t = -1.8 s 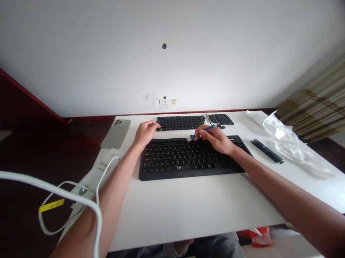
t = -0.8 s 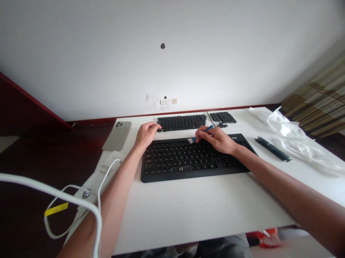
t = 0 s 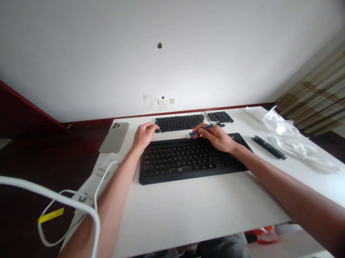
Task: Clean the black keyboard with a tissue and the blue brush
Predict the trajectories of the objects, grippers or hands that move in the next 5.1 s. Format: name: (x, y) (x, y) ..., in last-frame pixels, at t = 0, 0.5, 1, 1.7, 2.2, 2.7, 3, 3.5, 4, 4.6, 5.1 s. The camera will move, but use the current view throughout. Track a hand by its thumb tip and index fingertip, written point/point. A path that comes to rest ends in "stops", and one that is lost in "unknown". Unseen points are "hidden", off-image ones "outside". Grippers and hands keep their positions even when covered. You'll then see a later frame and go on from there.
right hand: (198, 129)/(192, 135) (198, 130)/(195, 140) (198, 132)/(194, 142) (200, 129)/(197, 138) stops

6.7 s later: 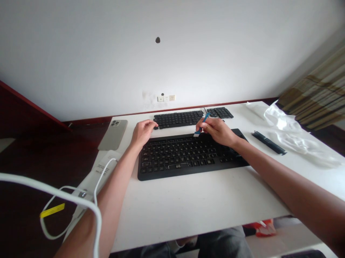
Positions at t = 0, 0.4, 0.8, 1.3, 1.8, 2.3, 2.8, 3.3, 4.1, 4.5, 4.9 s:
small blue brush: (202, 126) (200, 128) (201, 127) (202, 126) (204, 122) (202, 124) (203, 124) (207, 122) (204, 123) stops
left hand: (156, 124)/(157, 127) (156, 124)/(157, 128) (156, 124)/(157, 128) (153, 121)/(154, 125) (149, 121)/(151, 126) (150, 122)/(150, 127) (150, 122)/(152, 127) (152, 121)/(153, 127) (154, 121)/(154, 127) stops
right hand: (199, 124)/(198, 132) (198, 124)/(197, 133) (198, 125)/(197, 133) (199, 124)/(197, 133) (203, 121)/(199, 129) (201, 123)/(198, 130) (201, 120)/(200, 131) (204, 118)/(202, 130) (202, 118)/(201, 132) stops

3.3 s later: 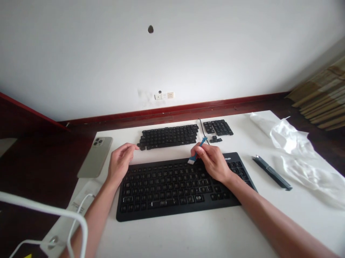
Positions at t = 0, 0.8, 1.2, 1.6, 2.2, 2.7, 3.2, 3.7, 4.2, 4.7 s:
small blue brush: (198, 150) (193, 154) (192, 154) (191, 154) (192, 155) (191, 155) (191, 156) (191, 156) (191, 156) (194, 154)
right hand: (194, 148)/(192, 158) (190, 151)/(191, 161) (189, 152)/(189, 161) (188, 151)/(188, 159) (188, 153)/(188, 160) (188, 152)/(188, 160) (187, 153)/(188, 161) (188, 154)/(188, 161) (187, 154)/(188, 161) (190, 149)/(191, 158)

